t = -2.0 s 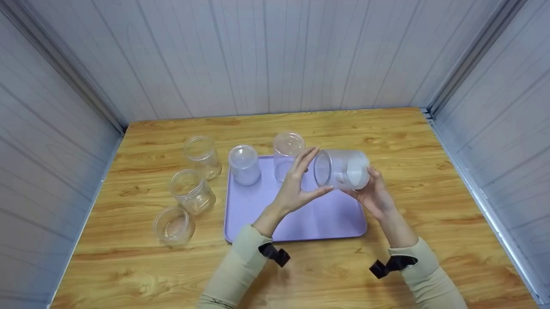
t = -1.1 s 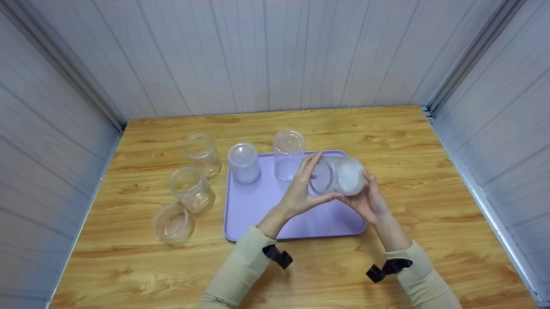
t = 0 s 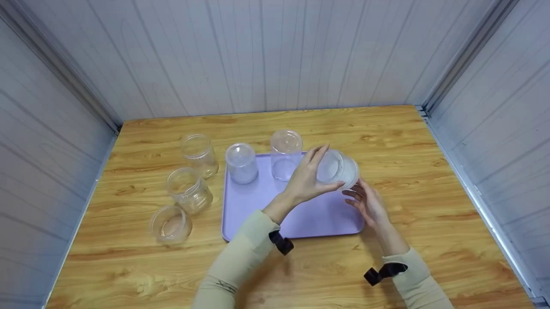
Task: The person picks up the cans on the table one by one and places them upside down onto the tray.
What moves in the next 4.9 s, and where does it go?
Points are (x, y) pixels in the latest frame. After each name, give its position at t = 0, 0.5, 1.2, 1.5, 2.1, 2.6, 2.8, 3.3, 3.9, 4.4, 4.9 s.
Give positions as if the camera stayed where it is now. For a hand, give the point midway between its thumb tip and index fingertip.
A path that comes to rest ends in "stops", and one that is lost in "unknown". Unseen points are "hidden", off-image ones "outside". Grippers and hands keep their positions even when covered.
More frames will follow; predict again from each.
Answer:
clear jar with white lid: (338, 170) (337, 165) (334, 163) (333, 164) stops
right hand: (352, 178) (350, 185) (354, 195) (356, 202) (357, 206) stops

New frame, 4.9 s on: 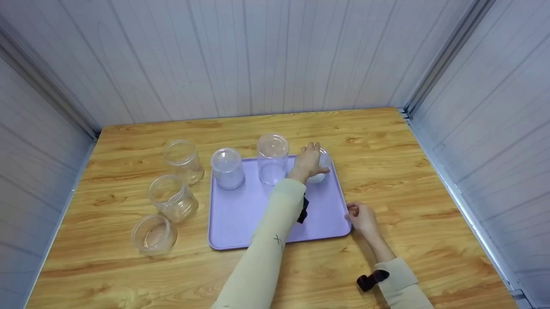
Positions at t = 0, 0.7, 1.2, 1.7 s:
left hand: (321, 155) (326, 150) (330, 146) (324, 145)

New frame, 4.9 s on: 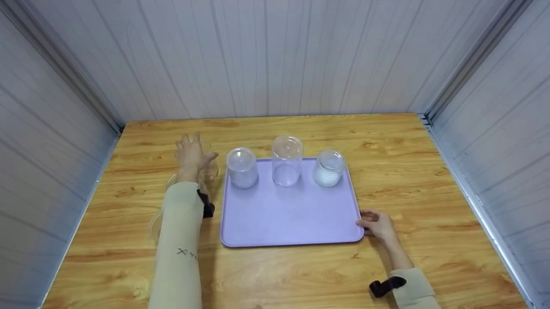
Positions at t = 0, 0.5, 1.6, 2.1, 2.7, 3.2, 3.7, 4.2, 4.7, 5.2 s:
tall clear plastic jar: (201, 160) (201, 160) (203, 155) (203, 146) (205, 136) (209, 137) (210, 139) (214, 141) (222, 152) (238, 165)
left hand: (205, 141) (204, 141) (205, 138) (205, 128) (205, 120) (204, 121) (198, 125) (196, 132) (200, 146) (214, 161)
right hand: (355, 215) (356, 216) (355, 215) (356, 216) (356, 216) (357, 216) (358, 218) (364, 215) (356, 210) (348, 205)

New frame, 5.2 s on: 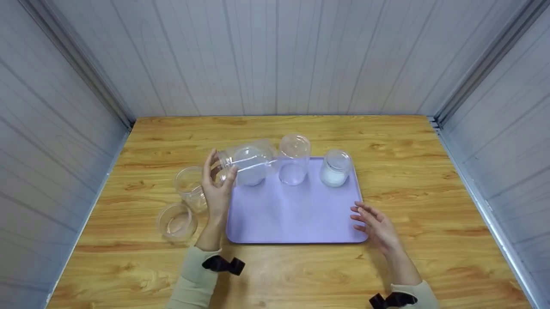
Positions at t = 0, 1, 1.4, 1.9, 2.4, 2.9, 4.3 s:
tall clear plastic jar: (247, 161) (284, 188) (300, 196) (313, 206) (315, 211) (314, 212) (338, 213)
left hand: (223, 158) (259, 180) (277, 187) (290, 196) (294, 200) (292, 201) (260, 195)
right hand: (354, 205) (344, 198) (341, 195) (338, 196) (332, 198) (330, 200) (343, 204)

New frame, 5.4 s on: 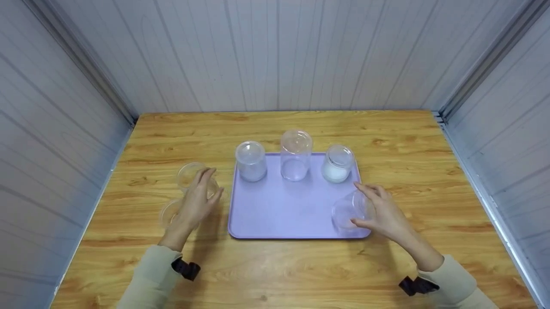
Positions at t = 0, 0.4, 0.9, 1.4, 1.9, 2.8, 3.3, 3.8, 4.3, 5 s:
clear square jar with label: (198, 185) (198, 185) (198, 185) (198, 185) (199, 185) (201, 182) (202, 178) (209, 179) (224, 180) (243, 184)
left hand: (216, 176) (206, 173) (204, 172) (204, 172) (203, 169) (201, 164) (201, 162) (209, 164) (219, 167) (230, 173)
right hand: (350, 201) (349, 199) (344, 199) (341, 198) (340, 197) (340, 196) (341, 190) (339, 187) (339, 185) (336, 183)

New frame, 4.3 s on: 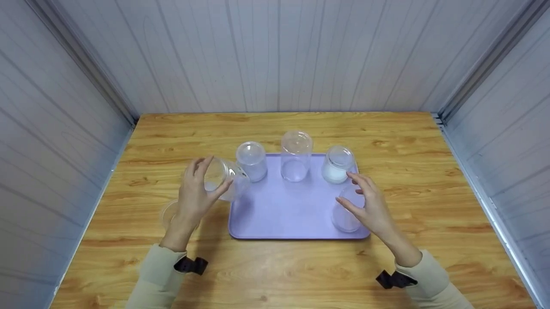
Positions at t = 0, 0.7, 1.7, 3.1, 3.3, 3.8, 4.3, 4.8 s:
clear square jar with label: (225, 179) (243, 184) (273, 192) (295, 202) stops
left hand: (219, 167) (231, 173) (249, 181) (267, 190) (267, 191) (267, 192) (271, 194) (266, 190)
right hand: (339, 185) (336, 183) (320, 192) (315, 198) stops

